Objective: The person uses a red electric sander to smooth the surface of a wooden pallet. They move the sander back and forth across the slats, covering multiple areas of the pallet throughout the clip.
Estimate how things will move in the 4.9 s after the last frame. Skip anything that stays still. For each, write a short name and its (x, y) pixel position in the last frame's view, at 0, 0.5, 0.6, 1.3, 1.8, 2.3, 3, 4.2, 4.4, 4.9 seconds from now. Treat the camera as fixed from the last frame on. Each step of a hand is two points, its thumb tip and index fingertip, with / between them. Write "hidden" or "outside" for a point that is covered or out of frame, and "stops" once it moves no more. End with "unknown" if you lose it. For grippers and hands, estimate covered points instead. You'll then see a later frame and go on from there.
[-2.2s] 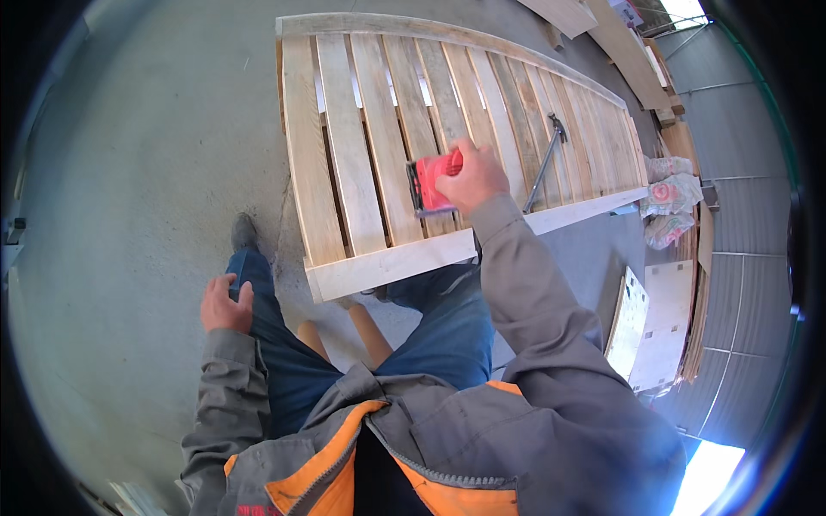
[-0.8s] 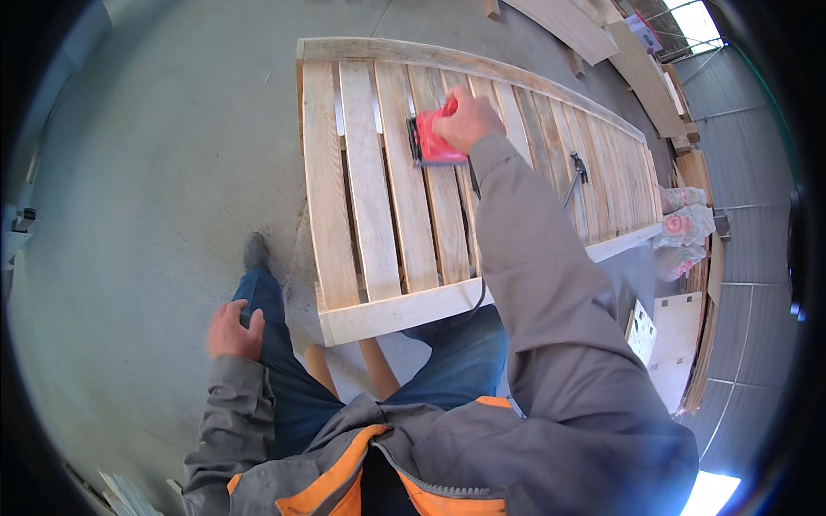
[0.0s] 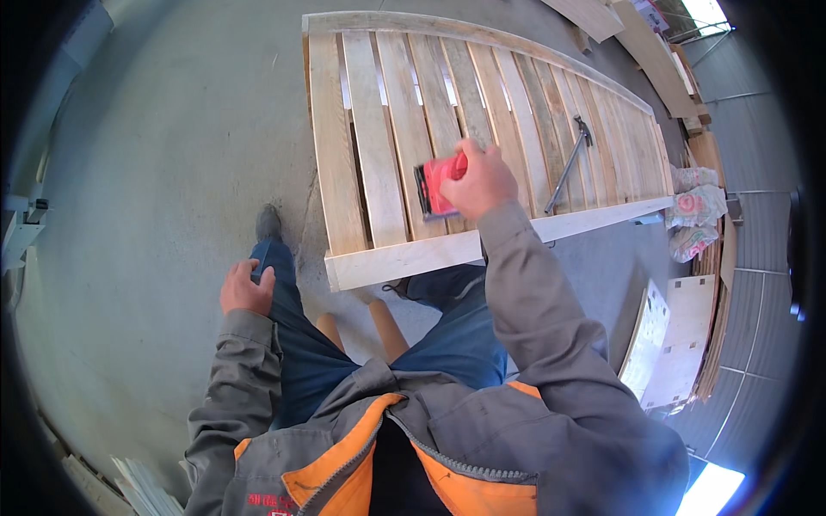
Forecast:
red electric sander: (440, 184) (413, 128) (413, 140) (400, 193) (414, 192) (425, 182) (424, 194) (404, 201) (401, 191) (397, 170)
right hand: (448, 178)/(458, 152) (418, 114)/(429, 92) (423, 127)/(434, 99) (415, 184)/(424, 155) (430, 188)/(439, 155) (443, 179)/(447, 149) (445, 186)/(443, 159) (421, 196)/(428, 166) (418, 186)/(426, 157) (414, 164)/(421, 138)

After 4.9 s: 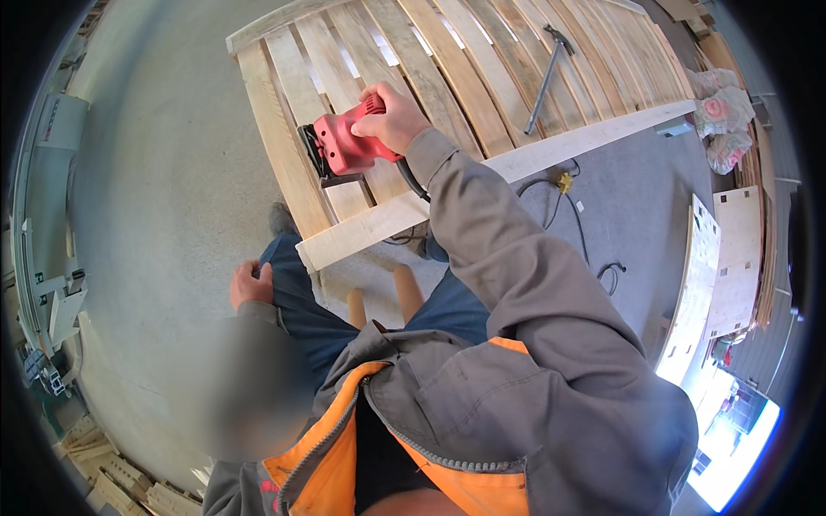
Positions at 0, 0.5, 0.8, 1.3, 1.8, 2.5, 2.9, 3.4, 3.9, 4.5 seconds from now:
red electric sander: (345, 141) (336, 123) (336, 125) (358, 167) (351, 155) (323, 100) (314, 80) (301, 47) (291, 30) (295, 39)
right hand: (355, 130)/(362, 102) (346, 107)/(353, 85) (348, 110)/(356, 87) (372, 156)/(378, 126) (362, 142)/(370, 113) (335, 83)/(342, 65) (323, 62)/(331, 48) (304, 29)/(316, 22) (292, 11)/(304, 4) (296, 20)/(309, 10)

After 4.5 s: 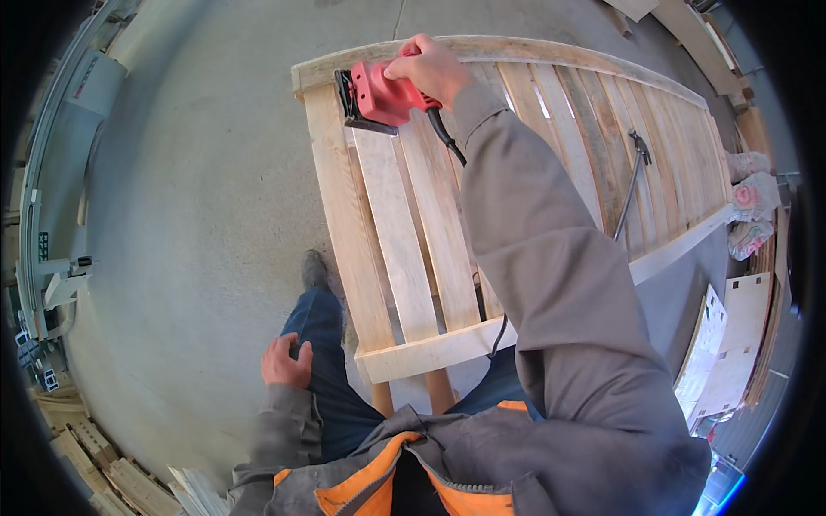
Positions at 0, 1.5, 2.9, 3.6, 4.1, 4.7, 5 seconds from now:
red electric sander: (379, 95) (411, 190) (387, 139) (406, 308) (407, 222) (376, 96) (351, 99)
right hand: (387, 73)/(402, 60) (429, 179)/(439, 148) (398, 121)/(411, 103) (420, 307)/(434, 266) (406, 206)/(422, 173) (357, 74)/(375, 52) (326, 82)/(351, 55)

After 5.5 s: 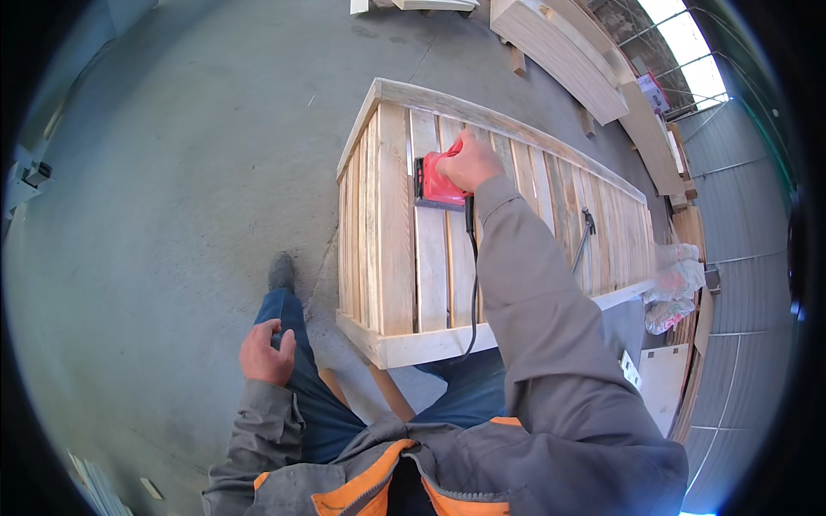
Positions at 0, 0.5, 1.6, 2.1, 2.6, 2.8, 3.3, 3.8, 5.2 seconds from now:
red electric sander: (440, 179) (434, 127) (436, 126) (470, 133) (444, 128) (420, 126) (477, 139) (480, 144) (468, 235)
left hand: (288, 334)/(277, 324) (290, 334)/(279, 323) (285, 337)/(276, 326) (284, 339)/(274, 328) (286, 338)/(277, 326) (288, 335)/(279, 324) (290, 334)/(281, 323) (291, 335)/(281, 324) (301, 324)/(289, 313)
right hand: (440, 161)/(457, 148) (428, 109)/(447, 97) (430, 108)/(445, 95) (470, 117)/(481, 107) (440, 111)/(456, 98) (416, 105)/(436, 93) (475, 122)/(490, 114) (479, 127)/(493, 120) (473, 219)/(488, 206)

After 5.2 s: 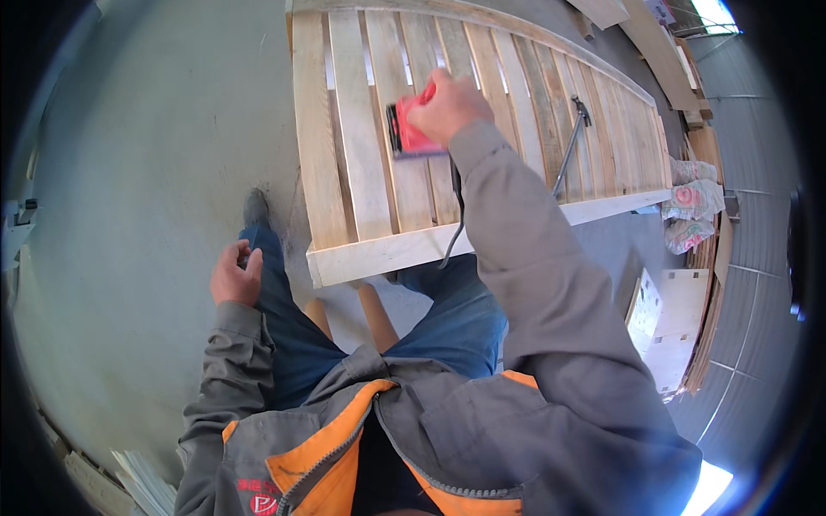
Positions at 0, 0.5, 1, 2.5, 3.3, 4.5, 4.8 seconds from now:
red electric sander: (416, 125) (415, 77) (426, 159) (400, 186) (372, 171) (371, 177) (368, 156)
left hand: (257, 253)/(247, 245) (256, 248)/(245, 241) (259, 253)/(248, 244) (285, 328)/(279, 310) (265, 309)/(256, 296) (258, 296)/(251, 287) (256, 300)/(250, 291)
right hand: (415, 105)/(436, 89) (410, 52)/(431, 39) (432, 138)/(450, 120) (395, 187)/(412, 132) (369, 175)/(395, 117) (366, 181)/(390, 123) (363, 157)/(391, 103)

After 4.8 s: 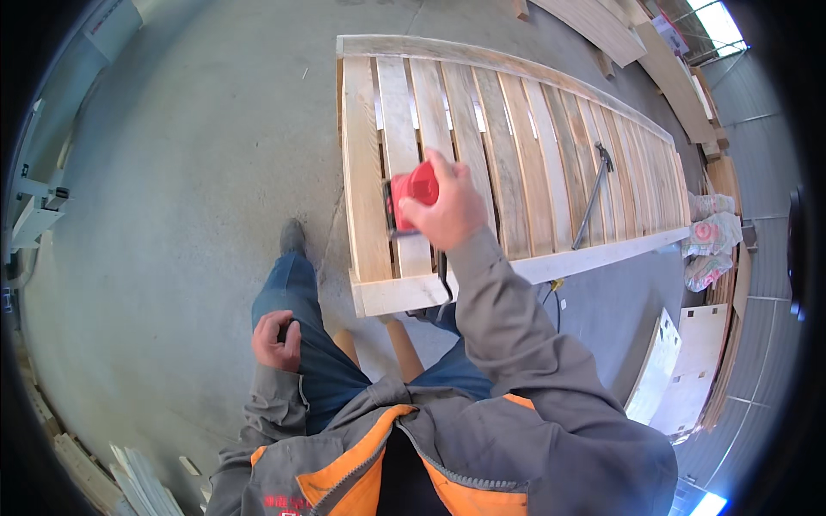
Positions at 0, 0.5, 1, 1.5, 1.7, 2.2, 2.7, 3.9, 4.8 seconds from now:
red electric sander: (410, 200) (408, 78) (420, 163) (424, 216) (414, 151) (401, 125) (442, 225) (470, 160) (478, 187)
left hand: (292, 325)/(288, 317) (286, 318)/(282, 310) (287, 312)/(284, 307) (286, 312)/(283, 307) (285, 312)/(282, 307) (283, 309)/(281, 304) (291, 306)/(287, 299) (294, 302)/(291, 297) (322, 303)/(317, 287)
right hand: (406, 201)/(432, 152) (400, 58)/(424, 32) (414, 159)/(440, 118) (420, 217)/(445, 169) (407, 141)/(437, 103) (393, 111)/(420, 79) (437, 227)/(461, 179) (467, 149)/(489, 114) (475, 181)/(492, 141)

